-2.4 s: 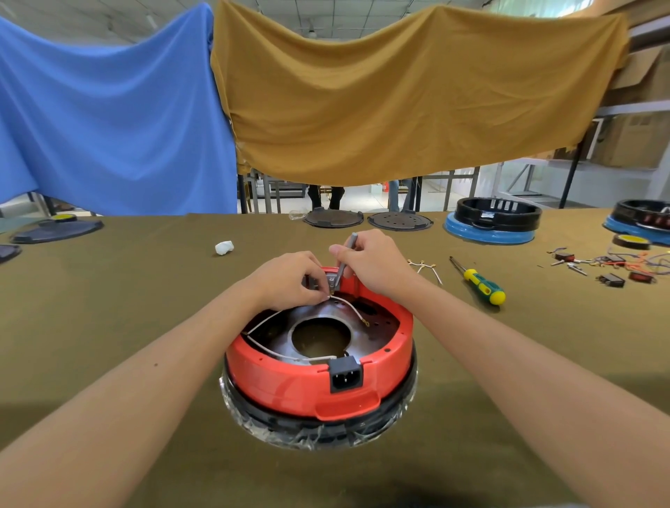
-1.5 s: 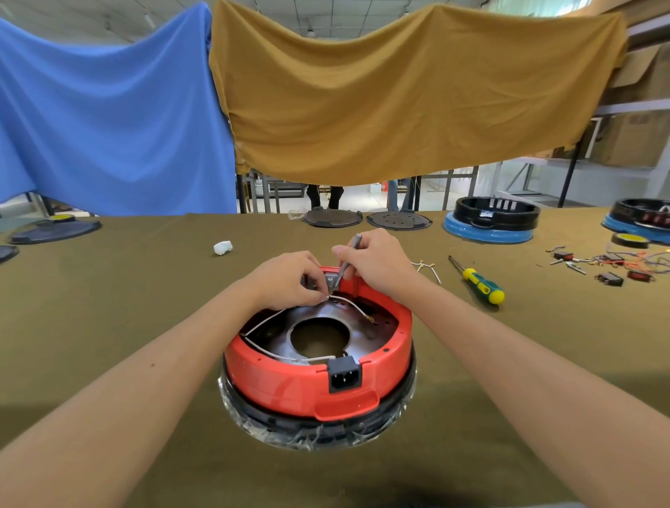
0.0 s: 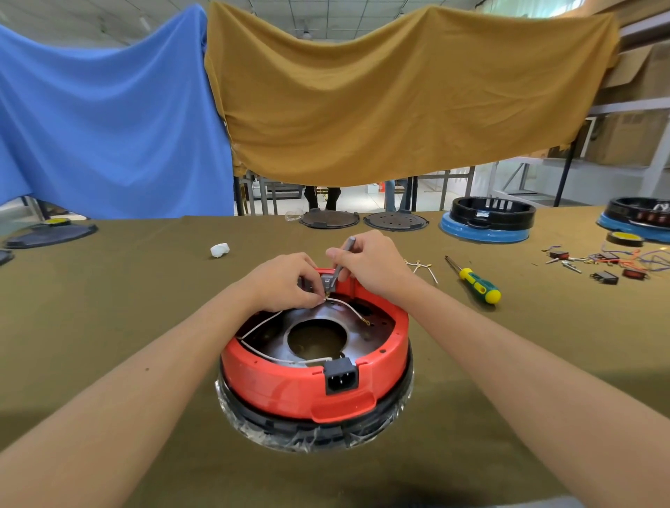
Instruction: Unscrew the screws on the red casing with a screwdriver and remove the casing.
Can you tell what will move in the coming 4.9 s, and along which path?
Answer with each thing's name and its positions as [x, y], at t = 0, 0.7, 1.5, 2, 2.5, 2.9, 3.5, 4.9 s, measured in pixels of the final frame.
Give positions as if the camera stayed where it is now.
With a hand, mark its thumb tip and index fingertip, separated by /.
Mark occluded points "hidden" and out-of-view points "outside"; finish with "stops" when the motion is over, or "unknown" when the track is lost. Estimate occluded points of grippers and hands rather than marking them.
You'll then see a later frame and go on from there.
red round appliance casing on a black base: [315, 358] [315, 358] [313, 360] [318, 343] [332, 329] [337, 324] [340, 315] [335, 329]
slim gray metal tool: [340, 264] [345, 264] [348, 253] [367, 234] [373, 247] [392, 250] [372, 233] [349, 231]
white wire with brass terminals: [327, 299] [328, 301] [365, 270] stops
left hand: [323, 300]/[326, 302] [323, 302]/[327, 304] [279, 288]/[279, 268] [273, 268]/[301, 260] [296, 254]/[294, 241] [265, 293]/[272, 299] [294, 253]/[303, 246] [328, 259]/[325, 261]
right hand: [329, 247]/[335, 269] [335, 242]/[340, 272] [343, 230]/[342, 255] [347, 235]/[350, 240] [353, 260]/[358, 249] [382, 263]/[379, 255] [355, 245]/[353, 232] [340, 218]/[346, 235]

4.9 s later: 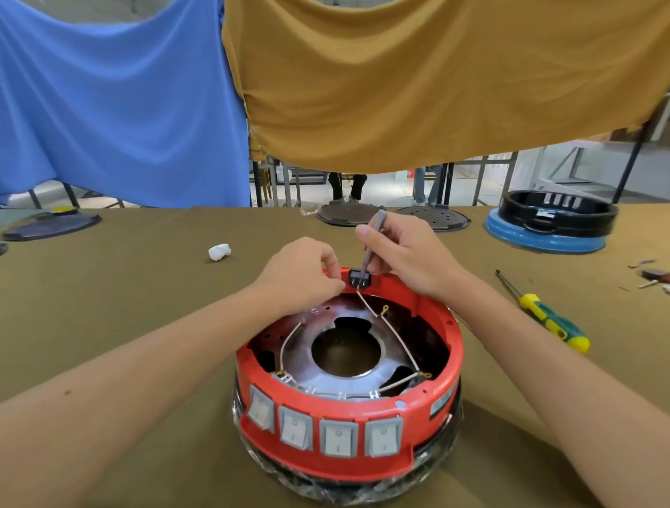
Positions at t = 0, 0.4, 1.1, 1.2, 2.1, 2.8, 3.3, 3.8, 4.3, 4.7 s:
left hand: [342, 280]/[338, 283] [363, 290]/[352, 296] [362, 286]/[344, 283] stops
right hand: [359, 226]/[368, 249] [352, 234]/[364, 255] [354, 238]/[364, 257] [350, 242]/[362, 261] [356, 243]/[364, 258] [360, 238]/[366, 253] [354, 242]/[362, 257] [358, 239]/[364, 255] stops

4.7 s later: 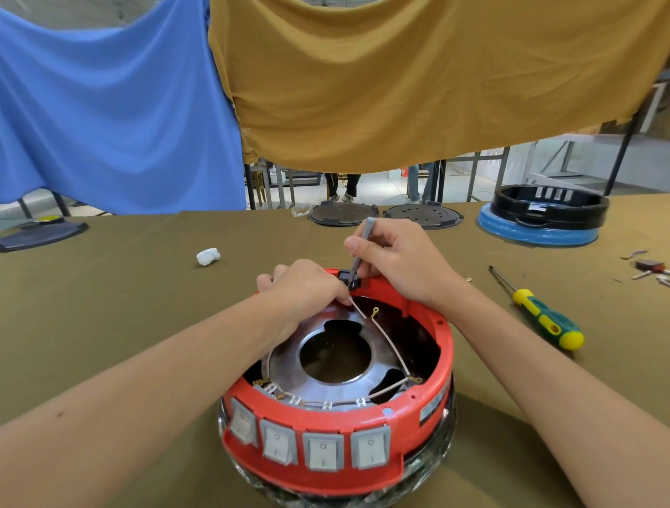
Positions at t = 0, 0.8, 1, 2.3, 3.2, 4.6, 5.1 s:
slim gray metal tool: [360, 250] [361, 249] [362, 248] [361, 251] [391, 226] [482, 192] [421, 148]
white wire with brass terminals: [407, 378] [407, 380] [407, 380] [408, 383] [373, 330] [229, 151] [357, 186]
left hand: [351, 288]/[335, 283] [351, 289]/[335, 287] [352, 288]/[337, 286] [351, 292]/[329, 288] [317, 229]/[327, 239] [266, 197]/[282, 195] [356, 209]/[373, 200]
right hand: [348, 239]/[352, 253] [351, 234]/[356, 252] [352, 233]/[355, 254] [351, 236]/[356, 257] [372, 227]/[371, 238] [440, 190]/[442, 185] [398, 170]/[402, 161]

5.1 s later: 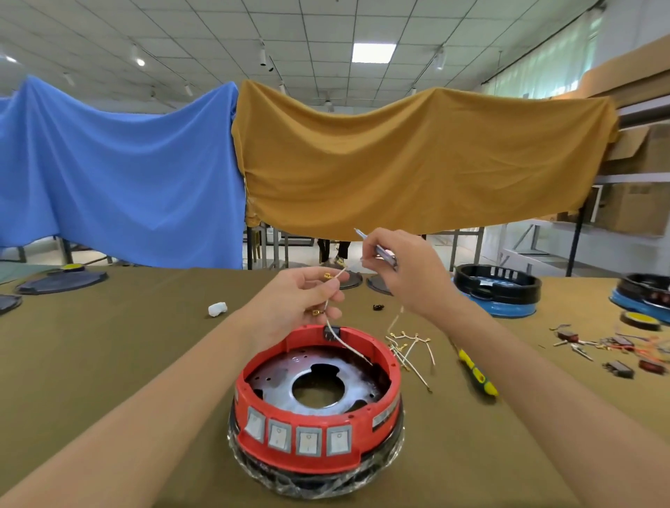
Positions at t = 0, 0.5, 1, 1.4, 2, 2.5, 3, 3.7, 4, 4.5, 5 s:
slim gray metal tool: [379, 249] [447, 298] [420, 306] [350, 304] [323, 306] [327, 304] [326, 306] [352, 296] [358, 305] [353, 312] [353, 313]
white wire with brass terminals: [337, 275] [395, 295] [423, 337] stops
left hand: [338, 284]/[349, 278] [301, 329]/[312, 324] [298, 327]/[310, 329] [294, 327]/[303, 321] [311, 327]/[301, 336] [296, 335]/[298, 335] [298, 333]/[297, 334] [312, 335]/[313, 331] [334, 330]/[333, 324] stops
right hand: [366, 261]/[367, 256] [429, 308]/[432, 302] [404, 303]/[402, 307] [344, 292]/[336, 304] [313, 332]/[320, 313] [314, 339]/[321, 317] [310, 335]/[321, 312] [340, 295]/[332, 305] [361, 288]/[350, 307] [350, 297]/[348, 317] [349, 299]/[347, 319]

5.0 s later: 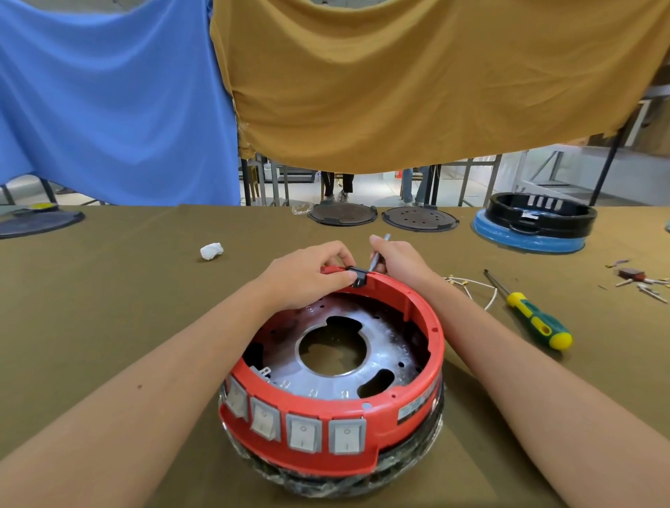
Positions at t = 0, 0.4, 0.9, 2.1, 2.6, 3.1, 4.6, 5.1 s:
left hand: [356, 271]/[353, 268] [355, 270]/[353, 267] [354, 270]/[355, 269] [346, 281]/[354, 270] [357, 263]/[354, 271] stops
right hand: [373, 236]/[371, 261] [368, 248]/[370, 266] [360, 263]/[360, 280] [350, 266]/[344, 278] [353, 255]/[350, 278] [352, 255]/[354, 274] [356, 250]/[355, 273] [358, 250]/[358, 271]

